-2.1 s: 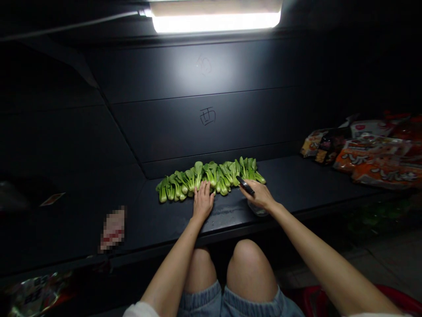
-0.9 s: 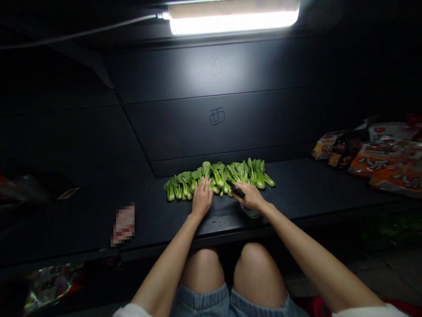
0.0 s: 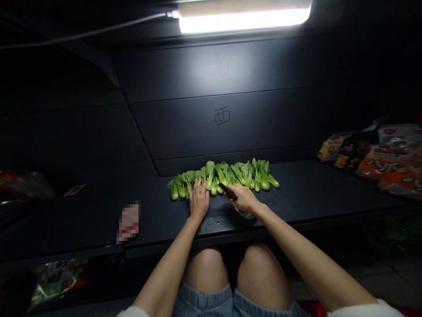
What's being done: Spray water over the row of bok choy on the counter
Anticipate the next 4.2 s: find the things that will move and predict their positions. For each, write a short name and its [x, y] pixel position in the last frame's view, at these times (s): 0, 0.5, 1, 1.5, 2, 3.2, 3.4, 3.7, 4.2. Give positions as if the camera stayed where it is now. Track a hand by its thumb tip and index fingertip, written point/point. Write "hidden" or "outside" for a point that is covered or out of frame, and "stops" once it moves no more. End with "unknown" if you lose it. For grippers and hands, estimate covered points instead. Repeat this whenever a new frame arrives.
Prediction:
clear spray bottle with black nozzle: [241, 204] [236, 206] [233, 206] [230, 207] [230, 208] [216, 210] [215, 210] [215, 211] [210, 211]
left hand: [206, 191]/[206, 181] [201, 193]/[198, 181] [201, 193]/[195, 181] [202, 194]/[199, 182] [201, 193]/[196, 181] [186, 196]/[182, 188] [182, 195]/[179, 188] [181, 195]/[178, 188] [177, 196]/[175, 188]
right hand: [226, 195]/[225, 191] [222, 197]/[220, 193] [219, 199]/[217, 194] [217, 199]/[216, 195] [216, 202]/[214, 195] [203, 204]/[203, 199] [202, 205]/[202, 201] [201, 206]/[201, 201] [197, 207]/[197, 201]

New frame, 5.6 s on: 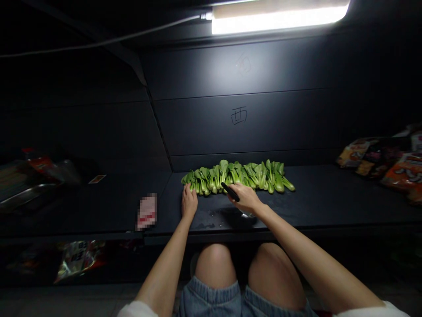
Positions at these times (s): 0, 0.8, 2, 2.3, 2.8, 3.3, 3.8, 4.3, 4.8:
clear spray bottle with black nozzle: [241, 204] [259, 205] [258, 205] [264, 205] [270, 206] [275, 205] [273, 205] [278, 205] [285, 204]
left hand: [193, 190]/[191, 183] [224, 193]/[223, 180] [232, 199]/[230, 185] [232, 199]/[230, 186] [230, 199]/[230, 186] [229, 198]/[230, 186] [229, 198]/[231, 186] [239, 195]/[240, 181] [238, 197]/[239, 183]
right hand: [229, 195]/[228, 191] [244, 194]/[244, 191] [246, 194]/[245, 190] [250, 192]/[249, 188] [255, 192]/[254, 187] [260, 192]/[258, 186] [258, 192]/[257, 187] [264, 189]/[263, 189] [270, 187]/[270, 187]

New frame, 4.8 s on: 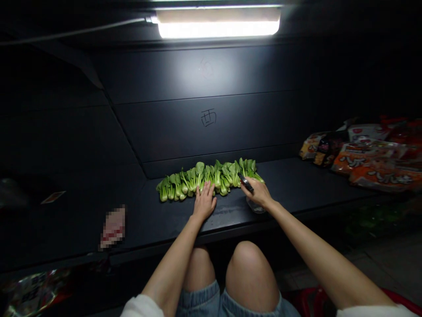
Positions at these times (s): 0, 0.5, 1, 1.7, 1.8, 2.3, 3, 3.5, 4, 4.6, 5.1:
clear spray bottle with black nozzle: [255, 199] [253, 198] [256, 202] [252, 204] [252, 204] [246, 205] [230, 206] [222, 207] [216, 207] [210, 207] [205, 209]
left hand: [214, 198]/[215, 184] [214, 198]/[214, 185] [213, 197]/[214, 185] [213, 192]/[212, 180] [213, 192]/[212, 180] [210, 192]/[210, 179] [202, 192]/[202, 180] [198, 193]/[197, 181] [193, 195]/[192, 183] [189, 196]/[187, 184] [182, 197]/[179, 186]
right hand: [241, 185]/[242, 185] [241, 185]/[240, 183] [249, 182]/[248, 185] [241, 183]/[243, 192] [240, 183]/[242, 192] [233, 186]/[235, 191] [217, 189]/[220, 195] [208, 190]/[212, 195] [201, 192]/[204, 195] [195, 195]/[197, 196] [190, 197]/[192, 197]

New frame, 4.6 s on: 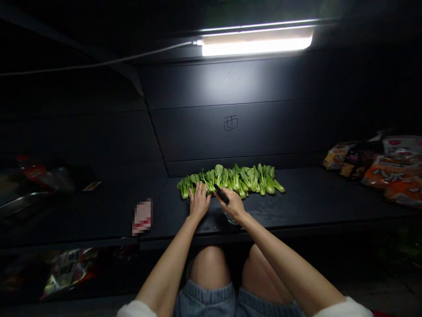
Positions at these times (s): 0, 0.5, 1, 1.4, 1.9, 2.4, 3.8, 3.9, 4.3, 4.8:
clear spray bottle with black nozzle: [229, 208] [225, 209] [222, 209] [217, 211] [212, 212] [210, 213] [232, 211] [234, 210] [238, 209] [243, 207]
left hand: [208, 195]/[206, 184] [201, 196]/[199, 185] [197, 198]/[194, 186] [195, 198]/[192, 188] [192, 201]/[188, 191] [191, 202]/[187, 191] [207, 196]/[203, 185] [208, 196]/[204, 185] [211, 196]/[207, 185] [216, 195]/[213, 183]
right hand: [216, 194]/[217, 196] [211, 196]/[212, 197] [207, 197]/[208, 197] [202, 199]/[205, 199] [197, 202]/[200, 201] [195, 203]/[196, 200] [217, 196]/[219, 197] [220, 194]/[221, 196] [224, 192]/[226, 195] [230, 190]/[231, 192]

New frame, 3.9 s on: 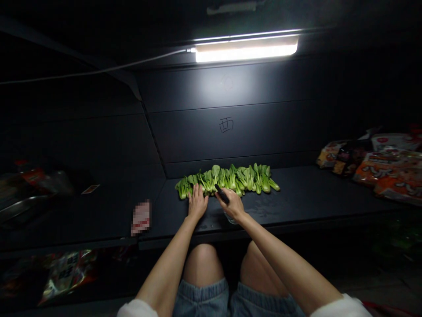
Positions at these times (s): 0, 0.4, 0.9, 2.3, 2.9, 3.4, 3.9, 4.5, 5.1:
clear spray bottle with black nozzle: [230, 209] [234, 207] [239, 206] [254, 201] [257, 204] [266, 205] [266, 204] [258, 204] [261, 204]
left hand: [206, 196]/[202, 185] [209, 196]/[205, 185] [214, 194]/[211, 183] unknown
right hand: [216, 194]/[218, 195] [221, 191]/[223, 194] [227, 189]/[228, 192] [244, 184]/[244, 189] [244, 187]/[245, 190] [255, 185]/[256, 192] [254, 186]/[256, 191] [245, 187]/[247, 190] [250, 185]/[252, 190]

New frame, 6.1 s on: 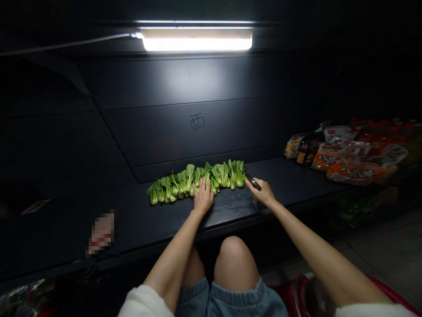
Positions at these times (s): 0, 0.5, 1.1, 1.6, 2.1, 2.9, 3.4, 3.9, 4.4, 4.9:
clear spray bottle with black nozzle: [259, 196] [259, 198] [248, 199] [237, 200] [227, 201] [210, 204] [201, 206] [195, 208] [190, 210] [182, 213]
right hand: [246, 182]/[249, 187] [244, 184]/[245, 187] [234, 185]/[236, 189] [222, 186]/[225, 190] [212, 187]/[216, 191] [194, 192]/[198, 194] [185, 195]/[188, 197] [179, 199]/[182, 199] [172, 203]/[175, 200] [164, 205]/[168, 203]

